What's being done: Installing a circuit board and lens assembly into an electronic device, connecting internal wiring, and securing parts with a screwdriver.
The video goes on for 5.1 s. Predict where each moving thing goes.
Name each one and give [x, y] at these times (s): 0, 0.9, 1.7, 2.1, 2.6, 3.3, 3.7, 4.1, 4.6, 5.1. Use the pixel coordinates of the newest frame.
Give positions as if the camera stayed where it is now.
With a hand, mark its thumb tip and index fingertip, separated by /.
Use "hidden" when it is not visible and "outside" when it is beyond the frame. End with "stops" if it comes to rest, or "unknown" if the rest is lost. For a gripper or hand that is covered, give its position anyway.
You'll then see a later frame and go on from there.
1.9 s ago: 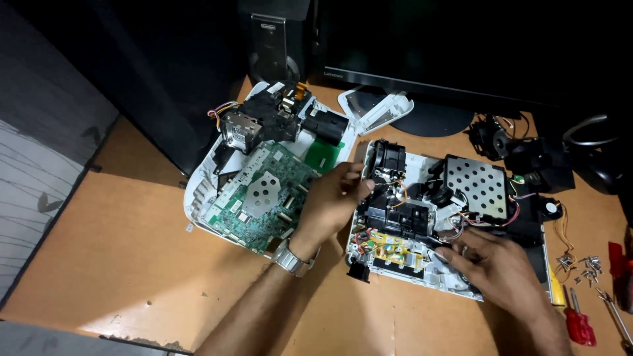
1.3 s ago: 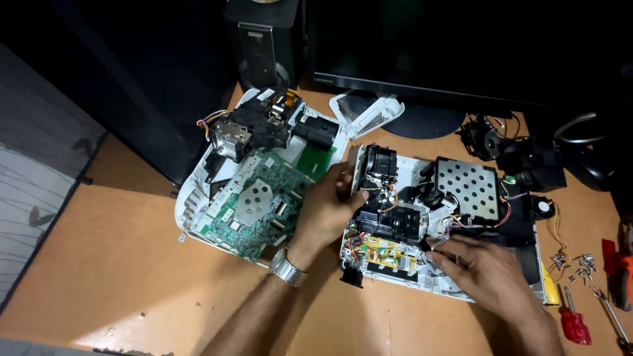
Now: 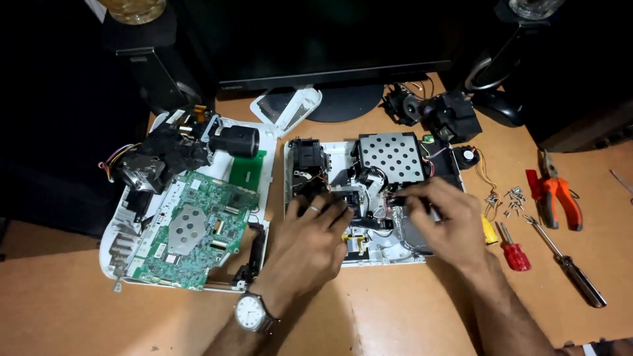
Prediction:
left hand: [336, 238]/[351, 214] [343, 217]/[349, 190] [342, 218]/[355, 190] [342, 216]/[354, 188] [343, 216]/[353, 187] [343, 217]/[345, 189] [343, 216]/[346, 189] [343, 216]/[353, 185] [346, 213]/[358, 192] [346, 207]/[361, 196]
right hand: [408, 200]/[400, 199] [381, 225]/[368, 211] [380, 221]/[369, 209] [379, 222]/[372, 211] [379, 224]/[364, 203] [377, 224]/[363, 200] [372, 217]/[363, 199] [375, 218]/[366, 200] [379, 206]/[368, 195] [394, 197]/[381, 188]

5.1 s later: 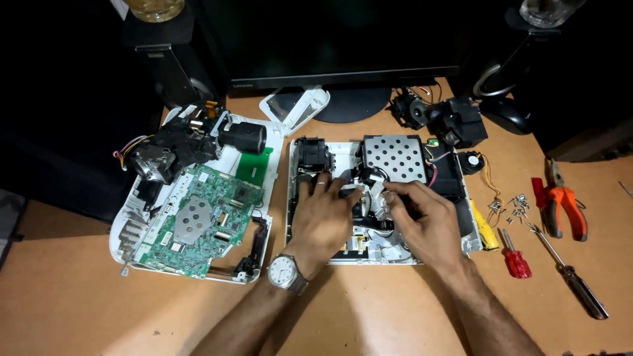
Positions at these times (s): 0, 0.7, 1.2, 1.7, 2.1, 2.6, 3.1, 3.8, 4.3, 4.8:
black plastic housing with yellow power board: [359, 216] [362, 217] [358, 216] [358, 220] [349, 215] [336, 212] [339, 215] [356, 222] stops
left hand: [346, 205]/[362, 196] [346, 216]/[365, 200] [343, 222]/[355, 198] [346, 220]/[350, 188] [329, 207]/[348, 178] [320, 154]/[325, 146] [324, 178]/[337, 158] [355, 208]/[357, 202] [342, 213]/[362, 204] [336, 210]/[360, 206]
right hand: [393, 196]/[380, 187] [395, 200]/[383, 190] [382, 216]/[371, 212] [370, 228]/[369, 227] [374, 229]/[368, 217] [376, 231]/[361, 211] [378, 230]/[360, 217] [381, 236]/[368, 230] [381, 235]/[366, 228] [381, 235]/[362, 223]

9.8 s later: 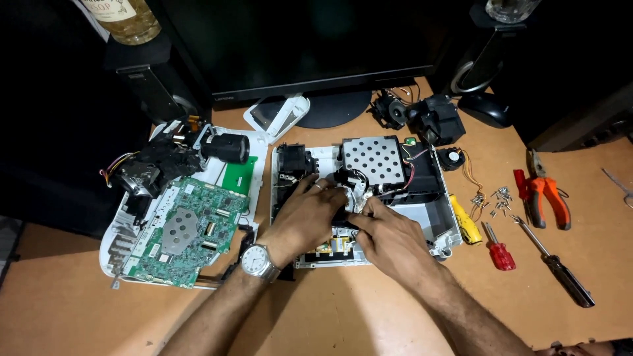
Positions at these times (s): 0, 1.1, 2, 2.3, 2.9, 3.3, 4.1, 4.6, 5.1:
black plastic housing with yellow power board: [339, 222] [339, 223] [339, 222] [340, 223] [339, 222] [338, 222] [342, 221] [345, 219] [323, 210]
left hand: [323, 211]/[348, 201] [326, 209]/[347, 200] [323, 212]/[347, 201] [326, 212]/[348, 205] [321, 219]/[348, 209] [320, 217]/[346, 211] [325, 213]/[346, 202] [325, 225]/[349, 201] [332, 239]/[359, 211]
right hand: [363, 235]/[351, 227] [363, 234]/[351, 228] [364, 235]/[350, 227] [364, 236]/[350, 230] [365, 237]/[351, 229] [363, 238]/[349, 228] [358, 235]/[350, 226] [413, 198]/[402, 190] [477, 200]/[474, 196]

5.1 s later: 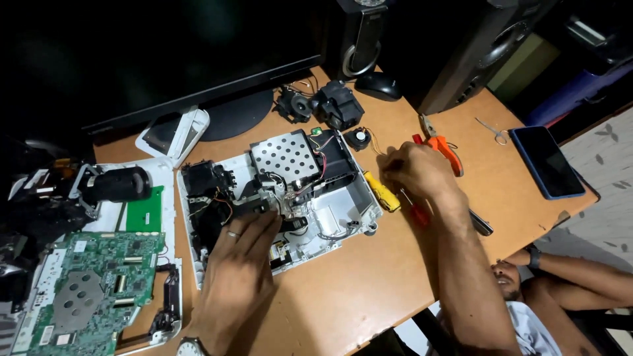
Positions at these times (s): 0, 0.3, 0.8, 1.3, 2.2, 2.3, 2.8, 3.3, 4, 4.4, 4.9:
yellow-handled screwdriver: [377, 186] [377, 186] [377, 186] [377, 186] [396, 174] [395, 163] [336, 179] [336, 110] [313, 157] [314, 165] [321, 157]
small metal screw: hidden hidden [304, 207] [282, 213] [202, 199] [202, 198] [207, 199] [226, 199] [281, 221] [279, 219] [276, 218]
left hand: [260, 252]/[278, 216] [262, 252]/[284, 220] [295, 220]/[305, 199] [278, 221]/[281, 207] [197, 209]/[193, 189] [194, 209]/[196, 188] [199, 205]/[208, 193] [215, 207]/[226, 193] [278, 243]/[279, 233] [274, 238]/[279, 234] [268, 236]/[279, 230]
right hand: [388, 173]/[386, 170] [390, 167]/[386, 163] [321, 215]/[313, 214] [345, 184]/[335, 176] [386, 151]/[376, 137] [389, 144]/[368, 131] [297, 189]/[286, 157] [297, 134]/[285, 141] [291, 185]/[300, 199] [292, 190]/[298, 198] [297, 182]/[301, 199]

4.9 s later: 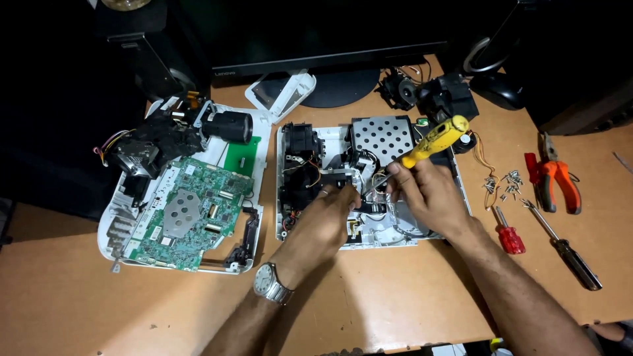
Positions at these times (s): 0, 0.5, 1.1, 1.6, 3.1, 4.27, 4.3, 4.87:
yellow-handled screwdriver: [425, 147] [417, 149] [437, 141] [426, 146] [490, 148] [425, 150] [424, 150] [397, 148]
left hand: [349, 211]/[360, 209] [349, 215]/[363, 210] [343, 215]/[364, 210] [348, 217]/[364, 210] [352, 191]/[360, 181] [339, 224]/[353, 209] stops
right hand: [394, 166]/[392, 185] [387, 166]/[388, 188] [397, 162]/[398, 179] [392, 167]/[394, 189] [440, 158]/[424, 162] [378, 180]/[378, 183] [377, 180]/[376, 182] [362, 185]/[371, 190]

